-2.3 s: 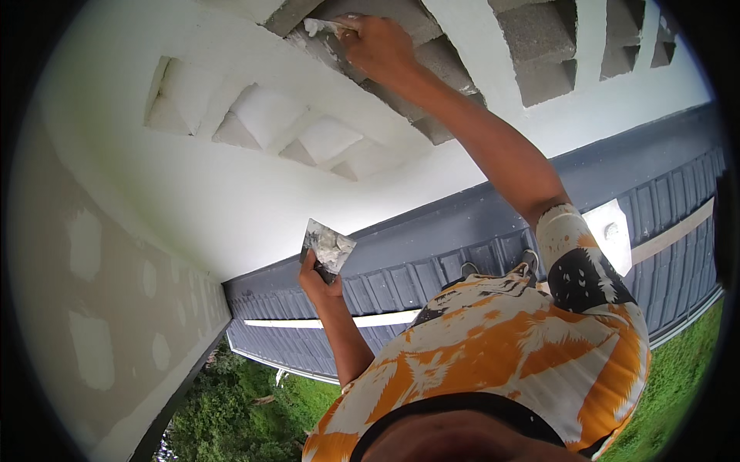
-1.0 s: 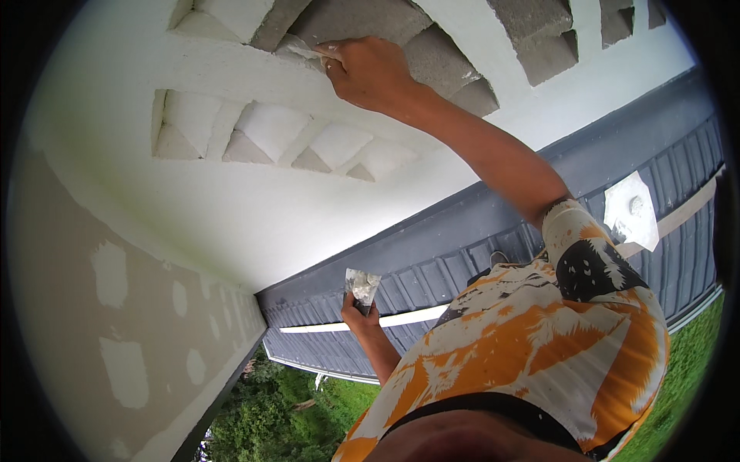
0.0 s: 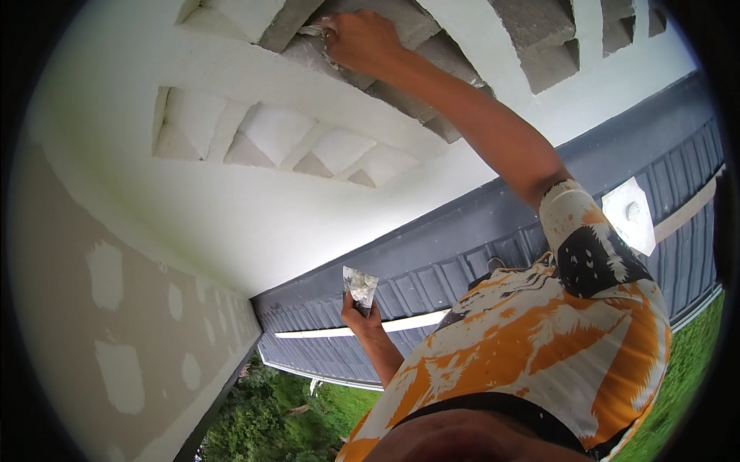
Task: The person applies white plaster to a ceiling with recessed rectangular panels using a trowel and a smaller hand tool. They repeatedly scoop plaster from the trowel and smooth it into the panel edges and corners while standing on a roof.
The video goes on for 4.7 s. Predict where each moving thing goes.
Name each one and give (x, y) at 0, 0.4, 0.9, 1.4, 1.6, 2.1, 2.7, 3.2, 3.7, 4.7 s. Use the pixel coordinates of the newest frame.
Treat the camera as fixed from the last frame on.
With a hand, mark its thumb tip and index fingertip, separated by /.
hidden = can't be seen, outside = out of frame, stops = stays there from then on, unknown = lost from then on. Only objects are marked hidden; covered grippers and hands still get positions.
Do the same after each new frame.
wide plaster trowel with black grip: (360, 290) (363, 294) (361, 290) (362, 284) (365, 288) (363, 257) (367, 266) (370, 266) (370, 268) (367, 255)
small narrow putty knife: (314, 31) (306, 55) (304, 45) (314, 37) (309, 36) (335, 62) (317, 40) (325, 41) (313, 33) (300, 37)
left hand: (347, 293)/(350, 286) (351, 295)/(353, 288) (349, 292)/(352, 285) (350, 286)/(354, 280) (352, 290)/(356, 284) (350, 263)/(353, 255) (354, 267)/(356, 259) (354, 269)/(357, 259) (355, 269)/(359, 258) (351, 258)/(355, 246)
right hand: (337, 40)/(320, 30) (334, 62)/(318, 53) (328, 48)/(314, 45) (335, 44)/(323, 36) (333, 44)/(320, 36) (356, 79)/(342, 68) (337, 51)/(324, 41) (350, 55)/(334, 46) (336, 44)/(331, 39) (318, 44)/(303, 41)

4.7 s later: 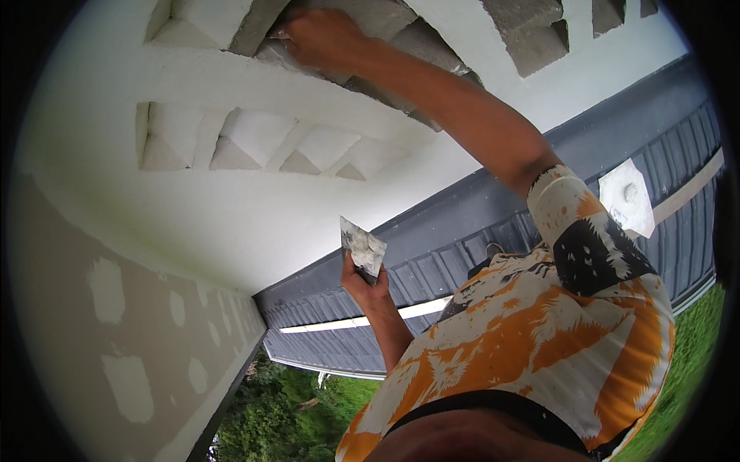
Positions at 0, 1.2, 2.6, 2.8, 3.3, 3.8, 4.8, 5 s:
wide plaster trowel with black grip: (363, 249) (336, 255) (354, 254) (357, 251) (365, 270) (365, 275) (361, 260) (364, 260)
small narrow putty knife: (281, 36) (286, 39) (312, 42) (317, 58) (296, 51) (292, 37) (285, 31) (288, 44)
left hand: (347, 252)/(351, 241) (328, 253)/(328, 247) (345, 255)/(347, 247) (347, 252)/(349, 248) (356, 272)/(357, 266) (356, 276)/(357, 272) (353, 261)/(354, 256) (355, 261)/(356, 258)
right hand: (299, 42)/(284, 40) (302, 44)/(283, 32) (330, 56)/(318, 42) (333, 70)/(320, 57) (319, 62)/(305, 51) (310, 46)/(302, 36) (297, 40)/(287, 31) (300, 54)/(286, 48)

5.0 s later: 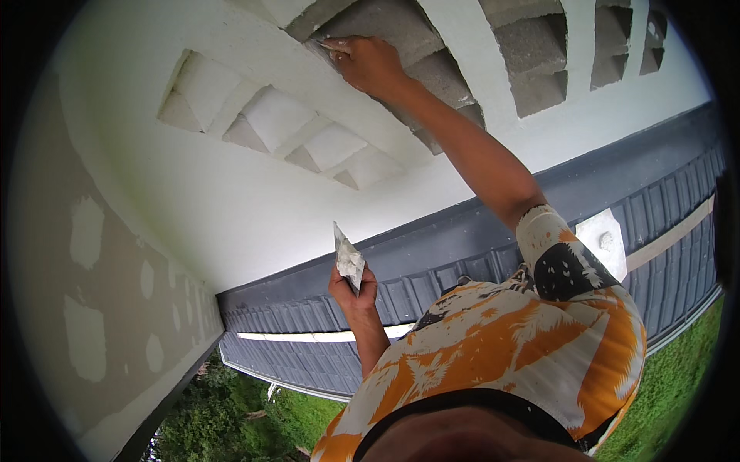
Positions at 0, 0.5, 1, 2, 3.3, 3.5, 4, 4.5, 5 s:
wide plaster trowel with black grip: (349, 260) (351, 261) (352, 265) (348, 265) (349, 242) (352, 216) (324, 239) (332, 281) (331, 278)
small narrow putty knife: (331, 45) (335, 31) (343, 51) (335, 68) (373, 116) (345, 196) (341, 41) (353, 76) (333, 42)
left hand: (339, 260)/(342, 256) (342, 262)/(345, 257) (342, 264)/(345, 259) (340, 264)/(343, 260) (343, 240)/(347, 234) (344, 214)/(349, 203) (318, 239)/(321, 220) (328, 281)/(329, 268) (327, 278)/(328, 263)
right hand: (339, 56)/(327, 48) (347, 45)/(337, 34) (358, 64)/(350, 56) (347, 73)/(335, 62) (387, 127)/(369, 114) (385, 191)/(354, 190) (348, 54)/(342, 40) (368, 86)/(354, 70) (338, 52)/(329, 40)

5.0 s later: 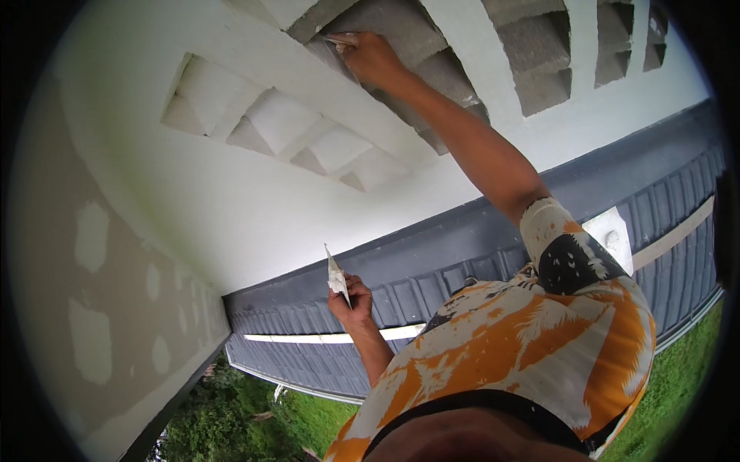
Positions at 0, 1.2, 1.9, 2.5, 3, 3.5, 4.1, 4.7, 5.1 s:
wide plaster trowel with black grip: (338, 278) (342, 257) (343, 256) (341, 258) (350, 243) (355, 250) (330, 252) (356, 286) (354, 280)
small narrow putty knife: (338, 40) (364, 75) (349, 51) (363, 69) (344, 48) (368, 83) (363, 113) (351, 53) (337, 37)
left hand: (333, 279)/(335, 263) (336, 257)/(337, 242) (335, 254)/(339, 250) (332, 258)/(335, 257) (338, 241)/(342, 236) (344, 247)/(346, 244) (326, 248)/(331, 228) (348, 288)/(352, 287) (347, 281)/(348, 266)
right hand: (343, 50)/(333, 39) (377, 87)/(364, 69) (373, 77)/(349, 60) (371, 80)/(368, 63) (373, 71)/(352, 52) (385, 105)/(368, 84) (400, 129)/(368, 114) (365, 66)/(356, 53) (346, 47)/(339, 36)

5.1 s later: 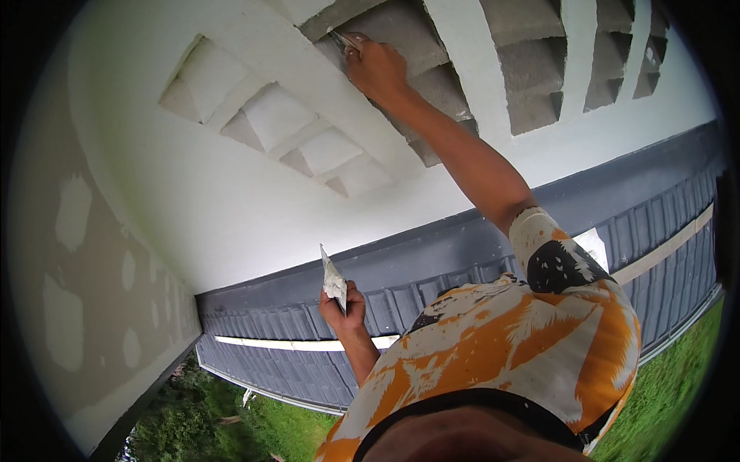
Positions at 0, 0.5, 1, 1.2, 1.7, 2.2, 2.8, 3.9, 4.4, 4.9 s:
wide plaster trowel with black grip: (334, 282) (330, 269) (318, 215) (326, 219) (322, 258) (312, 235) (331, 193) (369, 277) (375, 277) (377, 282)
small narrow putty knife: (345, 40) (342, 69) (397, 104) (373, 43) (345, 48) (375, 112) (364, 189) (428, 5) outside outside
left hand: (327, 283)/(329, 267) (322, 270)/(324, 257) (299, 211)/(309, 196) (306, 215)/(318, 200) (311, 251)/(316, 246) (292, 228)/(301, 214) (309, 187)/(312, 174) (355, 274)/(363, 268) (360, 276)/(369, 270) (362, 281)/(371, 275)
right hand: (352, 52)/(346, 40) (364, 85)/(351, 69) (415, 118)/(408, 101) (381, 55)/(378, 47) (356, 59)/(350, 49) (394, 123)/(380, 111) (405, 191)/(370, 193) (444, 14)/(443, 12) (465, 22)/(468, 24) (468, 18)/(472, 17)

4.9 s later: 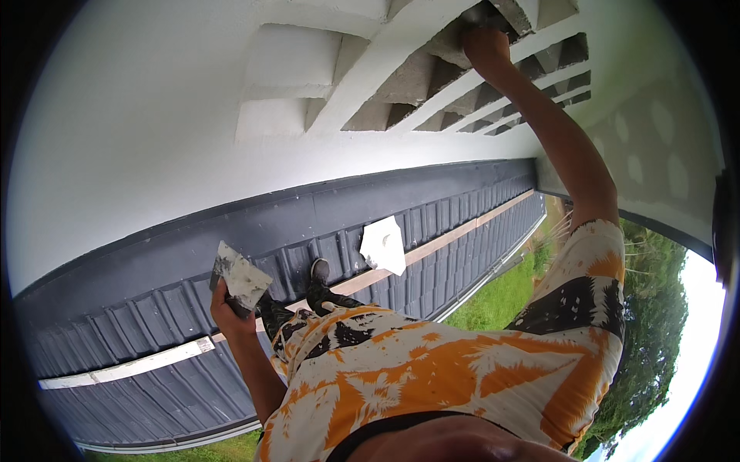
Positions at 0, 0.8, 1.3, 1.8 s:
wide plaster trowel with black grip: (239, 280) (231, 279) (230, 266) (255, 192)
small narrow putty knife: (482, 22) (490, 29) (494, 34) (381, 162)
left hand: (220, 280)/(226, 269) (209, 281)/(215, 270) (208, 266)/(213, 254) (220, 187)/(226, 172)
right hand: (476, 42)/(476, 43) (478, 35)/(478, 37) (486, 53)/(486, 55) (423, 164)/(400, 155)

